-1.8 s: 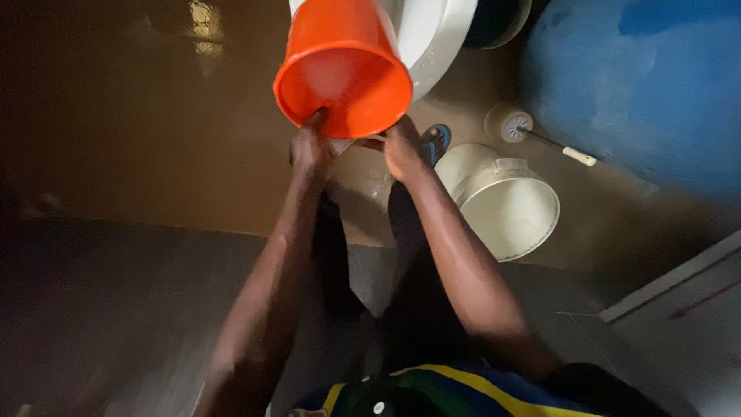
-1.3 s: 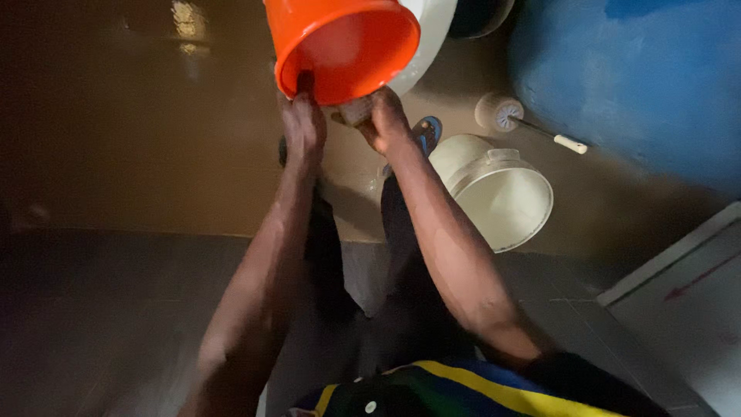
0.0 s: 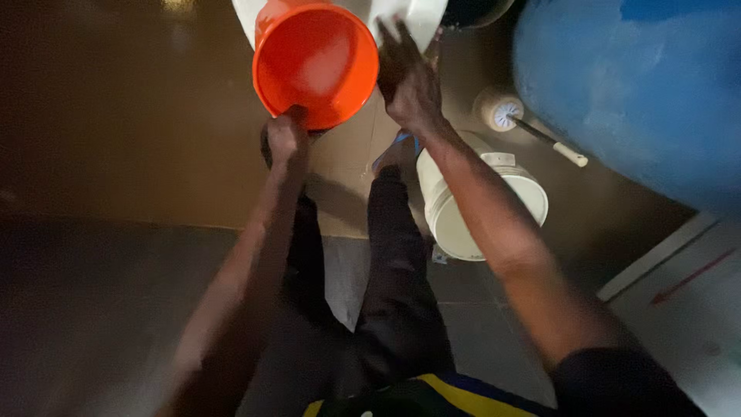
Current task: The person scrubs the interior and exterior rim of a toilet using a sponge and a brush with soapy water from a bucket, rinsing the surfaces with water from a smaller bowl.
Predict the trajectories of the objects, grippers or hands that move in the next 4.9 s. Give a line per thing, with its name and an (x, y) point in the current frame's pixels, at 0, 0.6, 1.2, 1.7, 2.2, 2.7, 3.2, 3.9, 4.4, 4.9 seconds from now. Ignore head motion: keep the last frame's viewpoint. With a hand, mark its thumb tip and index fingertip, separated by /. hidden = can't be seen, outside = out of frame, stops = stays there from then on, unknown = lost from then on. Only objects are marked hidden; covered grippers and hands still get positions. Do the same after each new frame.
orange plastic bowl: (315, 64) (419, 174) (481, 249) (468, 189) stops
yellow scrub brush with white bristles: hidden (451, 13) (435, 56) (421, 38) outside outside outside outside hidden hidden
left hand: (285, 112)/(296, 114) (377, 184)/(368, 169) (474, 219)/(468, 212) (349, 111)/(334, 75) (331, 86)/outside (342, 96)/outside (341, 99)/outside (344, 99)/(266, 4) (347, 99)/(270, 1) (345, 101)/(273, 4)
right hand: (385, 76)/(375, 51) (443, 21)/(452, 8) (421, 70)/(431, 23) (399, 33)/outside (388, 15)/outside outside outside outside outside unknown

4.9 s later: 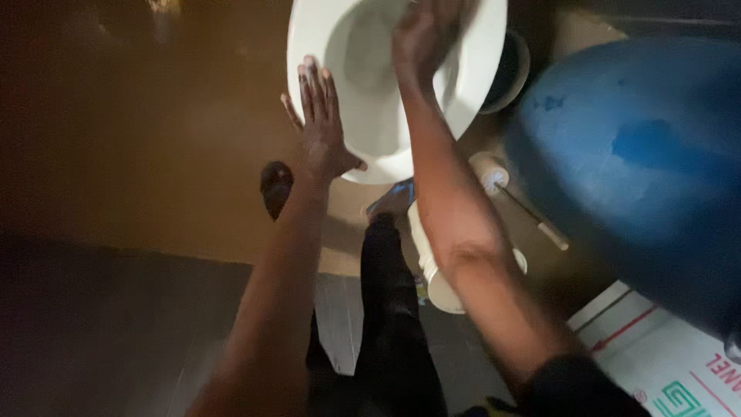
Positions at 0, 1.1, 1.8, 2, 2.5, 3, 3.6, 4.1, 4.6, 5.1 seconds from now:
yellow scrub brush with white bristles: hidden (447, 104) (405, 165) (383, 180) (428, 148) (444, 126) (502, 44) outside outside outside
left hand: (369, 168)/(321, 73) (371, 168)/(323, 72) (363, 166)/(319, 72) (365, 162)/(322, 77) (367, 149)/(315, 83) (368, 150)/(308, 76) (370, 151)/(308, 66) (377, 158)/(307, 72) stops

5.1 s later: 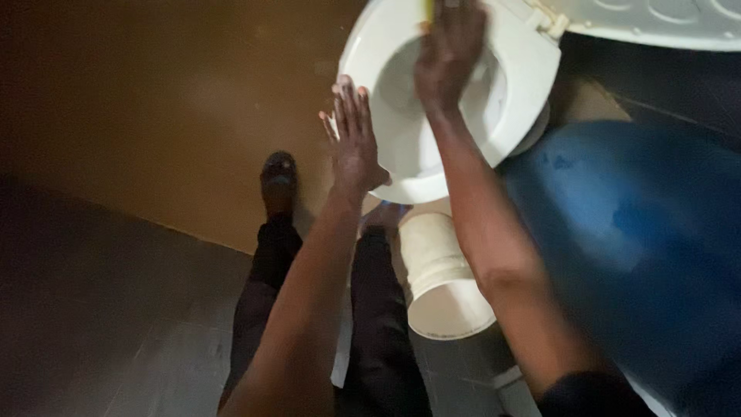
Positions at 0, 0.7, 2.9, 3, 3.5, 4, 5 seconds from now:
yellow scrub brush with white bristles: (430, 12) (387, 13) (378, 35) (386, 28) outside (422, 4) (376, 119)
left hand: (388, 182)/(357, 90) (390, 181)/(359, 88) (388, 169)/(347, 104) (388, 171)/(352, 102) (394, 166)/(350, 98) (408, 170)/(359, 103) (381, 174)/(379, 160)
right hand: (417, 38)/(423, 9) (400, 25)/outside (430, 3)/outside outside outside (425, 14)/outside (378, 128)/(361, 108)

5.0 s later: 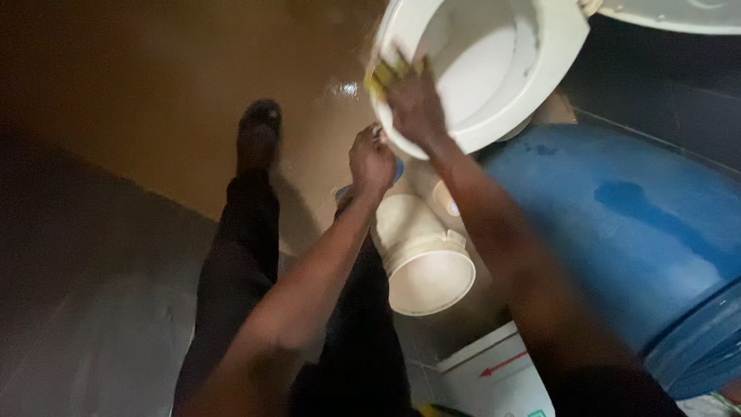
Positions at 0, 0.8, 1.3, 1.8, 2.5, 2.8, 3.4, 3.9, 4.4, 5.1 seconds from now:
yellow scrub brush with white bristles: (386, 76) (391, 127) (426, 7) outside outside outside outside outside outside outside
left hand: (380, 136)/(378, 122) (373, 131)/(361, 118) (408, 131)/(384, 66) (404, 97)/(379, 32) (394, 114)/(389, 23) (396, 119)/(389, 22) (392, 124)/(382, 24) (399, 132)/(382, 25) (395, 136)/(376, 31) (401, 83)/outside
right hand: (385, 86)/(371, 61) (381, 146)/(367, 118) (425, 25)/outside outside outside outside outside outside outside (483, 14)/outside

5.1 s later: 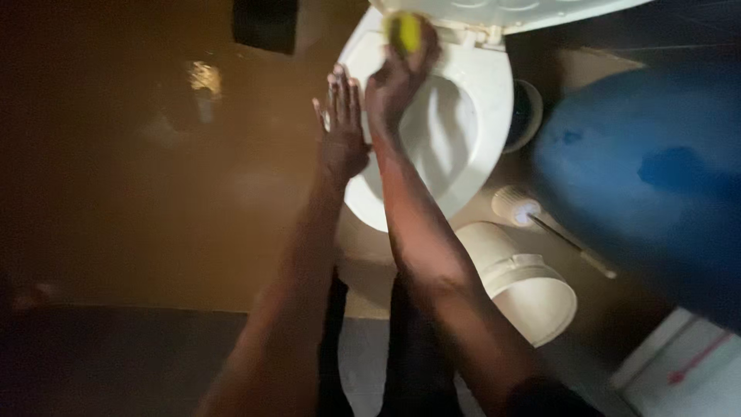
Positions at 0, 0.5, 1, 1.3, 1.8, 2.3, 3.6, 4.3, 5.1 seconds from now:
yellow scrub brush with white bristles: (404, 32) (397, 44) (437, 54) (480, 49) (478, 47) (475, 57) (470, 93) (485, 195) (446, 271)
left hand: (379, 144)/(346, 83) (379, 129)/(355, 70) (380, 151)/(349, 68) (380, 149)/(346, 63) (374, 150)/(347, 62) (365, 142)/(347, 56) (337, 149)/(340, 60) (345, 146)/(337, 78) (378, 280)/(376, 257)
right hand: (399, 60)/(391, 19) (397, 67)/(393, 36) (442, 74)/(437, 40) (455, 71)/(466, 36) (449, 67)/(465, 32) (451, 70)/(466, 43) (455, 108)/(479, 76) (490, 191)/(478, 177) (461, 275)/(453, 253)

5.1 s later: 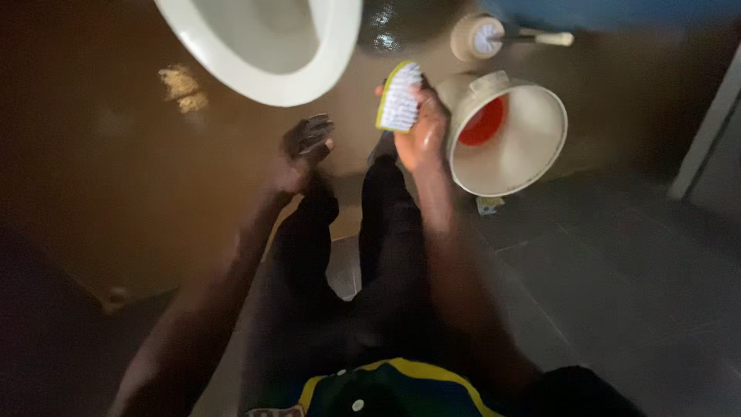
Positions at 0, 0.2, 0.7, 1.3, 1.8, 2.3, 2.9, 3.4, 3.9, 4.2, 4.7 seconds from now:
orange plastic bowl: (482, 122) (482, 122) (482, 122) (508, 95) (535, 80) (511, 131) (437, 176) (336, 162) (246, 241) (274, 193) (490, 219)
yellow scrub brush with white bristles: (399, 97) (428, 144) (493, 149) (518, 131) (529, 135) (459, 143) (337, 211) (276, 198) (271, 160) (267, 155) (315, 176)
left hand: (330, 141)/(327, 122) (388, 148)/(390, 136) (502, 146)/(483, 135) (528, 127)/(513, 122) (541, 122)/(531, 125) (470, 133)/(471, 129) (319, 195)/(337, 175) (247, 199)/(267, 176) (232, 160)/(245, 131) (232, 166)/(243, 134) (290, 178)/(303, 159)
right hand: (415, 91)/(401, 72) (440, 140)/(430, 120) (525, 150)/(510, 138) (532, 102)/(533, 107) (538, 90)/(540, 95) (534, 155)/(543, 162) (490, 175)/(511, 187) (404, 154)/(408, 160) (279, 226)/(234, 235) (297, 157)/(312, 176) (519, 233)/(525, 224)

